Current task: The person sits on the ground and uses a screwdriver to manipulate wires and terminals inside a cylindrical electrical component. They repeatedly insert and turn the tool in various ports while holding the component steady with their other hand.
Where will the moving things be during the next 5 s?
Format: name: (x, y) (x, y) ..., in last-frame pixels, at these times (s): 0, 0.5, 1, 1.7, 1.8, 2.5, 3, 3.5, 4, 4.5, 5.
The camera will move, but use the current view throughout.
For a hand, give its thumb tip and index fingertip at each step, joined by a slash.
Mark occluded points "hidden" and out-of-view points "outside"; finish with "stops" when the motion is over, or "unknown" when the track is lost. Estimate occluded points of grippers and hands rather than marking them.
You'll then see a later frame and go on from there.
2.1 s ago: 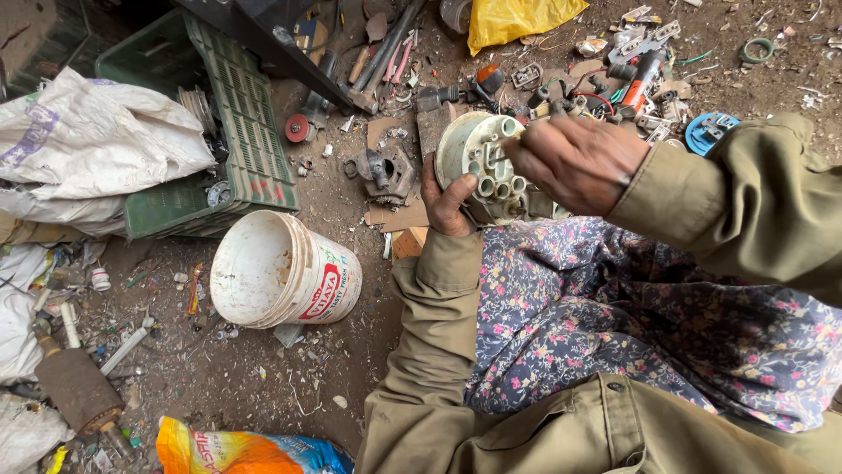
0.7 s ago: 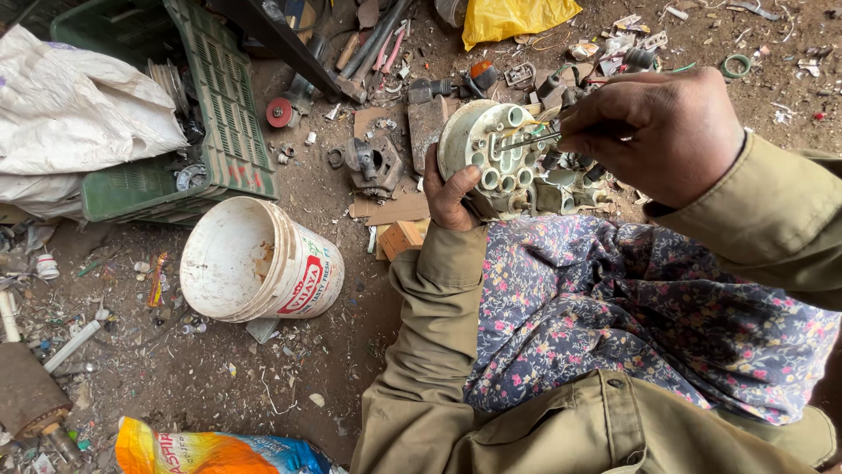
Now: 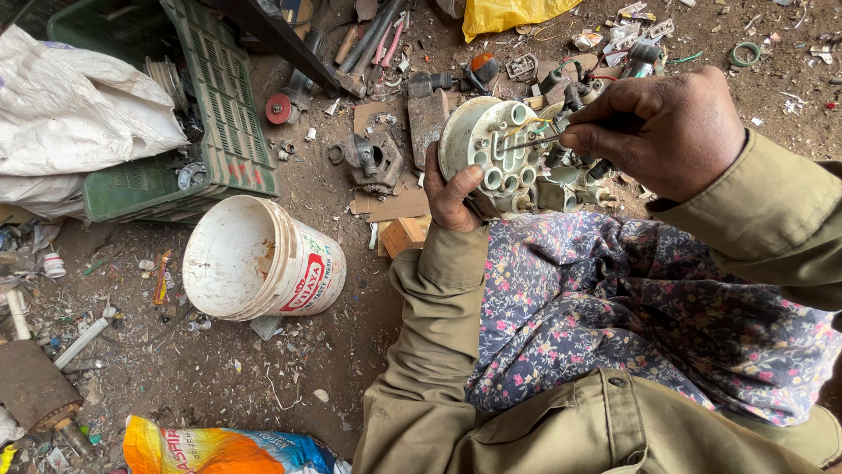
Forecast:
white cylindrical gauge housing with wires: (491, 150) (491, 151) (491, 152) (490, 147) (487, 146) (491, 126) (502, 130) (474, 144) (485, 154) stops
screwdriver with amber handle: (554, 137) (553, 137) (534, 157) (547, 136) (545, 138) (575, 139) (554, 143) (708, 102) (582, 166) (564, 152) (560, 149)
left hand: (469, 173)/(458, 131) (469, 174)/(460, 134) (472, 174)/(459, 133) (470, 168)/(458, 129) (468, 165)/(455, 128) (472, 148)/(449, 95) (490, 154)/(463, 104) (454, 163)/(440, 126) (470, 180)/(451, 137) stops
right hand: (569, 139)/(577, 119) (568, 142)/(565, 129) (570, 185)/(544, 153) (573, 160)/(544, 145) (571, 156)/(548, 141) (583, 188)/(601, 200) (571, 157)/(569, 145) (722, 112)/(716, 94) (600, 172)/(600, 151) (580, 163)/(580, 145) (558, 162)/(570, 137)

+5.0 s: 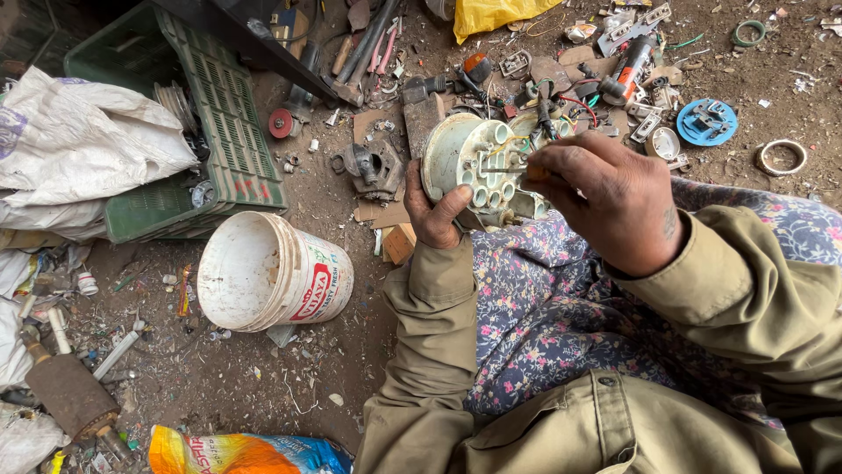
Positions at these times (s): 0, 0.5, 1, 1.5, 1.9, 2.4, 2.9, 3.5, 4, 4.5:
white cylindrical gauge housing with wires: (472, 163) (470, 162) (467, 163) (470, 115) outside outside outside outside outside outside
screwdriver with amber handle: (526, 170) (524, 158) (531, 158) (553, 123) (540, 52) outside outside outside outside (745, 16)
left hand: (458, 192)/(441, 154) (456, 188)/(439, 153) (452, 190)/(435, 150) (464, 156)/(433, 98) (460, 17)/outside outside outside outside outside outside
right hand: (526, 181)/(535, 158) (554, 159)/(542, 152) (550, 167)/(546, 159) (564, 130)/(570, 96) (571, 78)/(545, 59) (647, 35)/(677, 2) (693, 54)/outside (668, 62)/outside (732, 40)/(818, 13) (699, 77)/(770, 43)

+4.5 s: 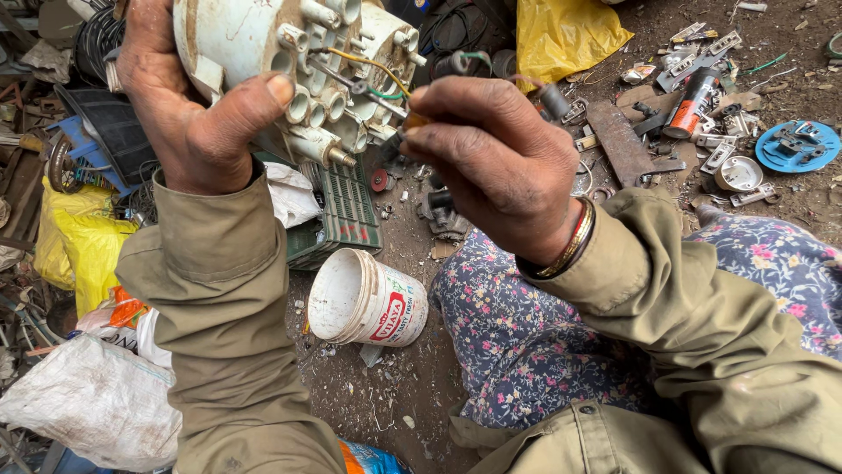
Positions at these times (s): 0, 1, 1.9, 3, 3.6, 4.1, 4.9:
white cylindrical gauge housing with wires: (276, 55) (451, 141) (497, 179) (541, 201) (590, 204) stops
screwdriver with amber handle: (403, 115) (582, 139) hidden (590, 205) (620, 216) stops
left hand: (267, 86)/outside (433, 170)/(426, 126) (483, 202)/(483, 163) (514, 218)/(524, 180) (566, 217)/(583, 178) (574, 215)/(584, 179) (576, 214)/(582, 176)
right hand: (406, 143)/(412, 126) (606, 121)/(594, 115) (500, 201)/(496, 188) (602, 208)/(581, 185) (624, 226)/(619, 211) (631, 226)/(631, 212) (634, 218)/(630, 214)

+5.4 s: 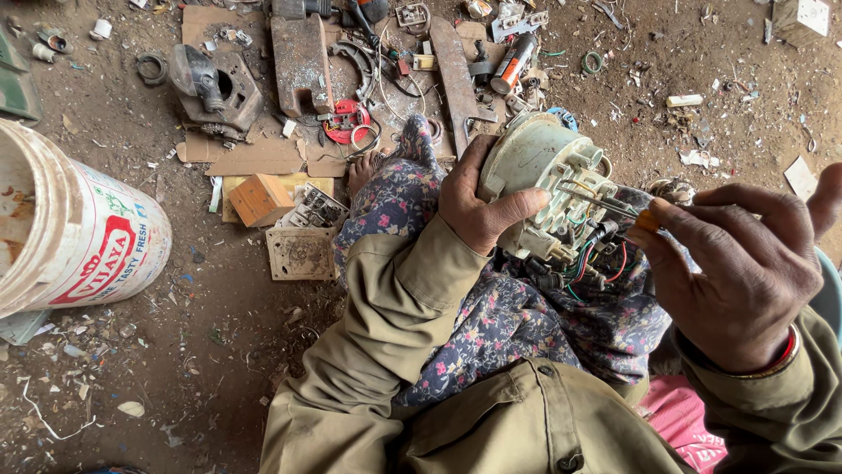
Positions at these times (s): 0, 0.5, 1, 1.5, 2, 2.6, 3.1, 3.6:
white cylindrical gauge housing with wires: (543, 179) (542, 181) (544, 184) (541, 180) outside hidden hidden hidden
screwdriver with amber handle: (634, 217) (633, 212) (628, 214) (642, 197) outside outside outside outside
left hand: (537, 196)/(527, 144) (533, 198)/(524, 143) (534, 199)/(526, 141) (531, 194)/(523, 142) outside unknown
right hand: (632, 225)/(656, 201) (630, 222)/(648, 207) (624, 241)/(635, 236) (642, 209)/(668, 194) outside outside outside outside

